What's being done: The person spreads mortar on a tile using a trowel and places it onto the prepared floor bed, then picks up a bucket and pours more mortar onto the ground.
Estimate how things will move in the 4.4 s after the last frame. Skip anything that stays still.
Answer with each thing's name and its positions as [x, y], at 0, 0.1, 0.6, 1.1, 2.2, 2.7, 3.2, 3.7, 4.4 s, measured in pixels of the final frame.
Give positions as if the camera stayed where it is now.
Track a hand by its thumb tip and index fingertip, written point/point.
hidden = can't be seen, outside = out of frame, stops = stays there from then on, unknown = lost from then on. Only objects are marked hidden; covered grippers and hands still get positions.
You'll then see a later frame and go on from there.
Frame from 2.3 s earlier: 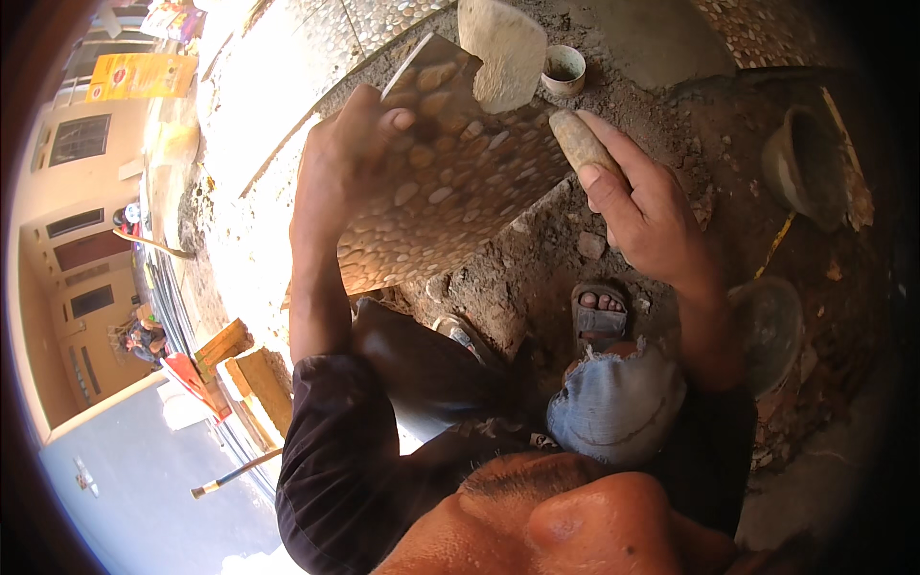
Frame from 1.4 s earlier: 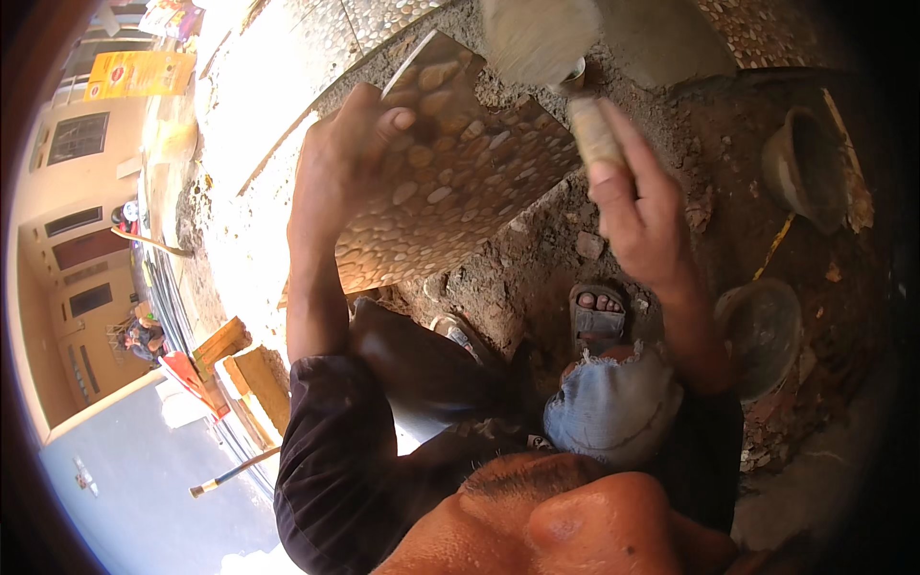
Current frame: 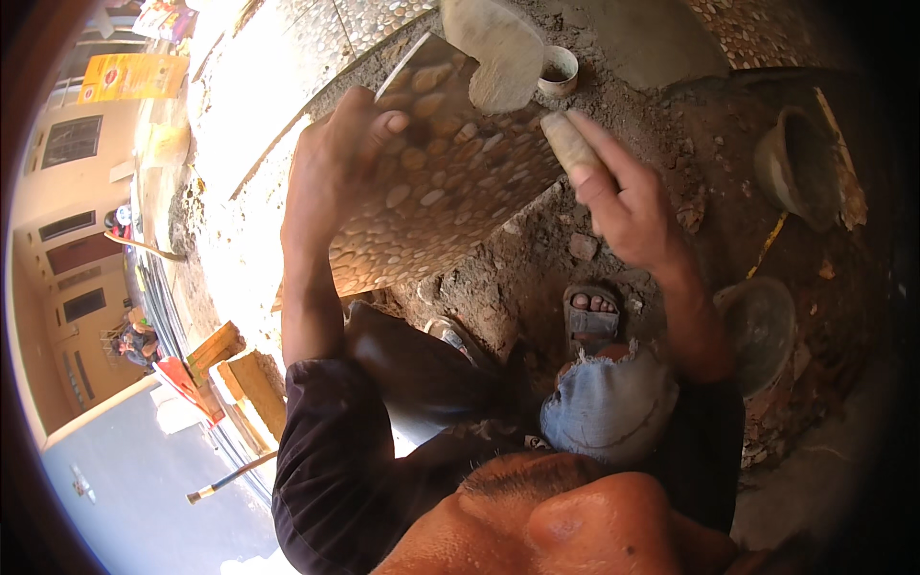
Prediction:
pebble-patterned tile with a notch: [431, 175] [429, 177] [427, 179] [431, 178] [430, 179] [435, 169] [398, 189] [376, 218] [301, 94]
trowel with wooden handle: [535, 98] [547, 86] [560, 85] [574, 73] [549, 93] [673, 187] [645, 268] stops
left hand: [409, 116]/[377, 121] [408, 114]/[377, 122] [404, 114]/[373, 125] [410, 118]/[377, 125] [407, 119]/[375, 128] [408, 114]/[379, 123] [396, 115]/[370, 121] [348, 226]/[340, 218] [303, 238]/[304, 221]
right hand: [594, 155]/[589, 112] [592, 155]/[587, 111] [590, 161]/[587, 113] [584, 160]/[580, 113] [591, 165]/[583, 120] [661, 219]/[662, 214] [657, 200]/[685, 164] [423, 145]/[421, 108] [263, 13]/outside

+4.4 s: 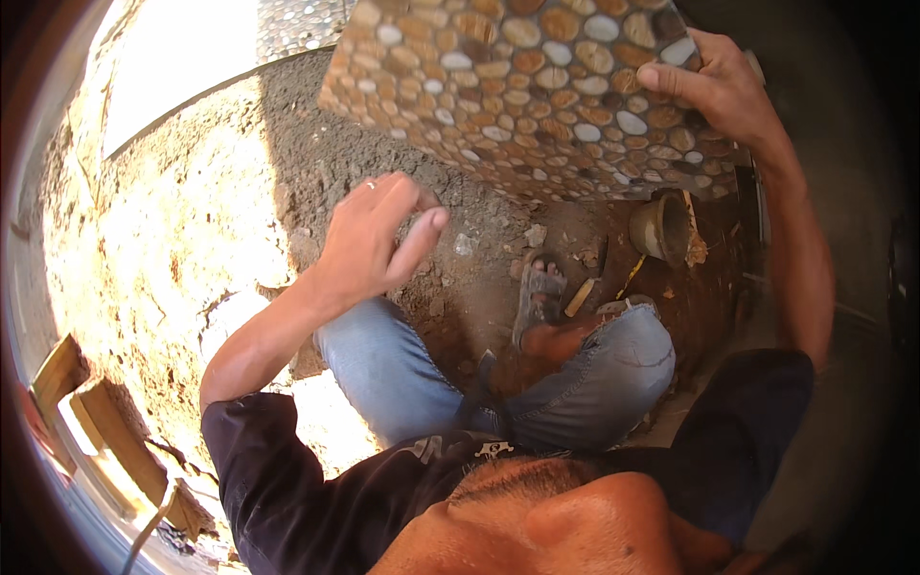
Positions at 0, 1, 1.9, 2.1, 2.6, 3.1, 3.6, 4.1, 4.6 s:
pebble-patterned tile with a notch: [532, 93] [601, 122] [580, 113] [582, 113] [579, 110] [585, 118] [571, 114] [573, 112] [568, 118]
left hand: [449, 218]/[438, 199] [509, 64]/[507, 68] [507, 56]/[504, 54] [510, 57]/[511, 56] [521, 58]/[524, 59] [523, 74]/[514, 70] [523, 110]/[508, 114] [532, 105]/[520, 111] [517, 112]/[502, 114]
right hand: [652, 81]/[645, 66] [642, 169]/[632, 169] [618, 159]/[606, 161] [611, 159]/[598, 166] [600, 166]/[585, 180] [600, 167]/[598, 185] [574, 173]/[563, 180] [612, 158]/[626, 153] [608, 161]/[621, 155]

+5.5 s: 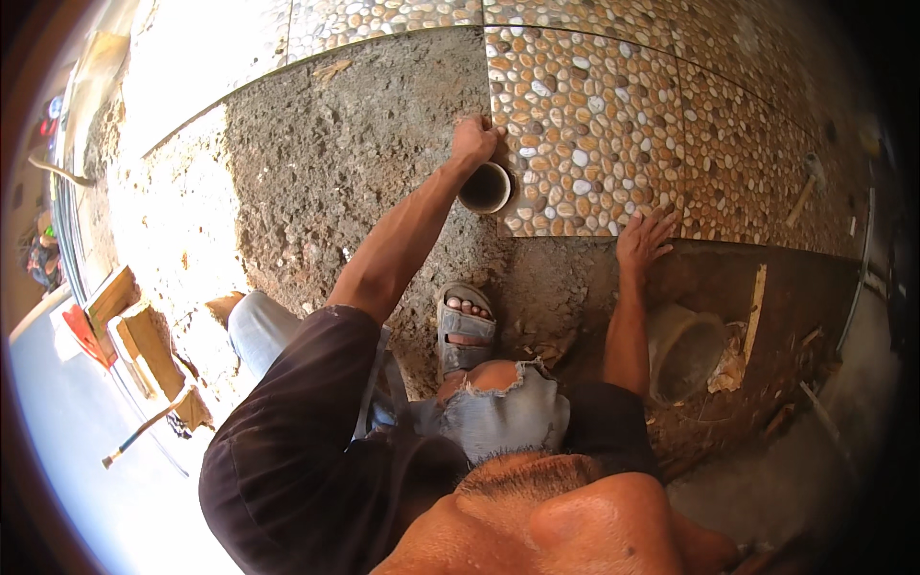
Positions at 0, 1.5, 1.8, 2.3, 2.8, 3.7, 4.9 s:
left hand: [505, 129]/[490, 133] [424, 243]/[425, 229] [434, 255]/[435, 245] [442, 281]/[439, 270] [429, 325]/[426, 309] [385, 357]/[374, 349] [404, 343]/[417, 323]

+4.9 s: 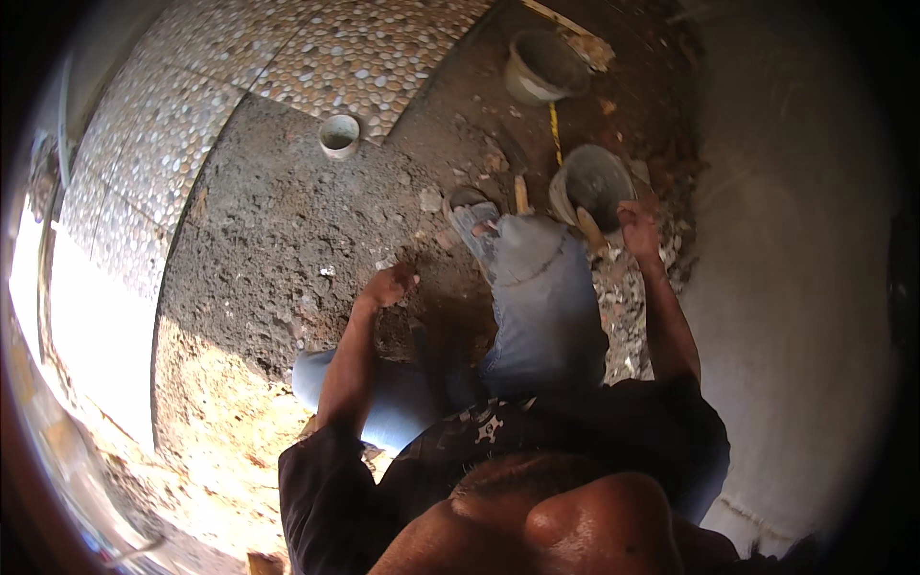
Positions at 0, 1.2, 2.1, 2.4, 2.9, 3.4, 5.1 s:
mortar bucket with wire handle: [318, 463] [318, 463] [318, 463] [318, 463] [323, 467] [322, 420] [287, 278]
left hand: [412, 282]/[405, 268] [330, 514]/[345, 508] [325, 509]/[331, 496] [325, 513]/[333, 502] [326, 519]/[344, 504] [341, 491]/[360, 472] [309, 316]/[314, 303]
right hand: [610, 208]/[610, 201] [328, 510]/[326, 478] [319, 237]/[308, 220] [318, 325]/[299, 312] [332, 537]/[342, 523] [351, 498]/[365, 481] [268, 259]/[277, 242]

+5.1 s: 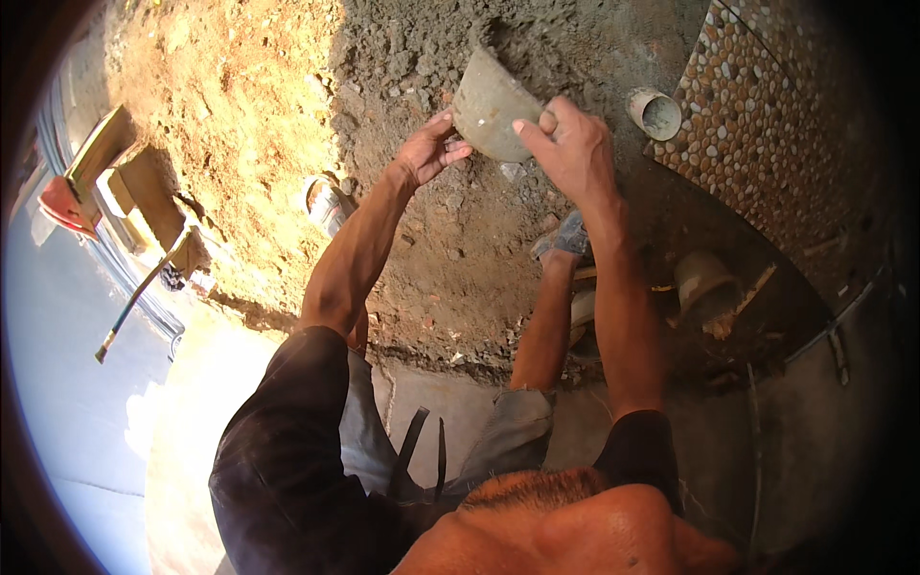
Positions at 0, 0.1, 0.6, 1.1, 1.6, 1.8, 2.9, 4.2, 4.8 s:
trowel with wooden handle: [592, 272] [592, 272] [592, 272] [592, 272] [592, 272] [592, 272] [592, 272] [599, 258] [624, 129]
mortar bucket with wire handle: [497, 109] [491, 111] [538, 56] [585, 14] outside hidden [208, 91] [219, 53] [222, 72]
left hand: [449, 116]/[463, 110] [451, 113]/[462, 103] [473, 98]/[459, 84] [561, 37]/[522, 20] unknown
right hand: [530, 124]/[553, 131] [519, 114]/[535, 96] [587, 23]/[606, 16] outside unknown

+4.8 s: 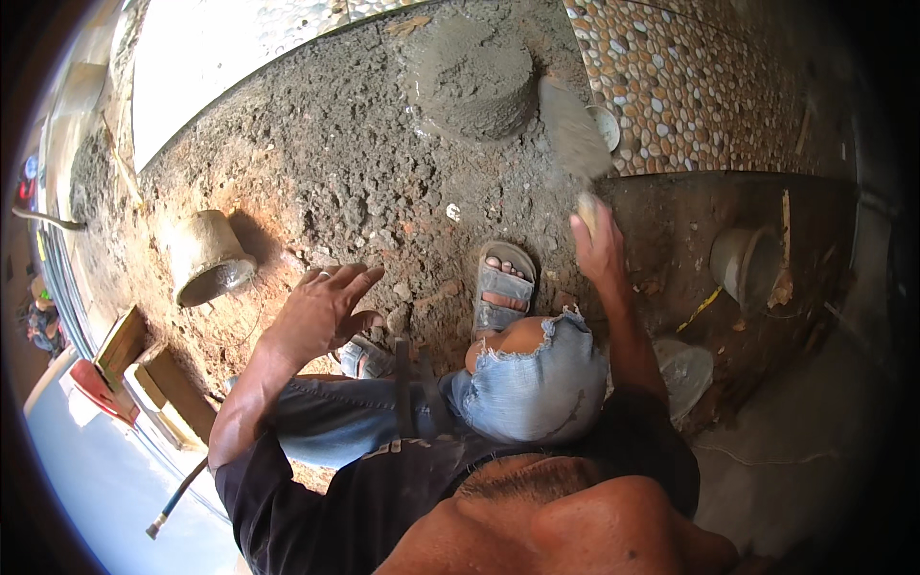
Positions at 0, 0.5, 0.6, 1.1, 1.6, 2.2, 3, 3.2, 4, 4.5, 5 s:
trowel with wooden handle: [582, 170] [549, 81] [551, 70] [564, 61] [582, 49] [554, 52] [555, 55] [533, 131] [468, 38] [456, 74] [438, 57]
left hand: [379, 320]/[378, 266] [355, 342]/[350, 287] [360, 352]/[358, 295] [348, 366]/[348, 305] [342, 360]/[346, 296] [345, 349]/[349, 284] [336, 339]/[338, 280] [336, 351]/[343, 292] [340, 344]/[344, 282] [339, 360]/[346, 298] [346, 353]/[350, 296]
right hand: [576, 219]/[593, 197] [563, 107]/[582, 106] [559, 93]/[580, 90] [576, 78]/[591, 79] [585, 56]/[598, 57] [554, 41]/[565, 65] [558, 54]/[569, 70] [534, 129]/[527, 153] [467, 44]/[494, 50] [448, 74]/[455, 97] [436, 62]/[458, 50]

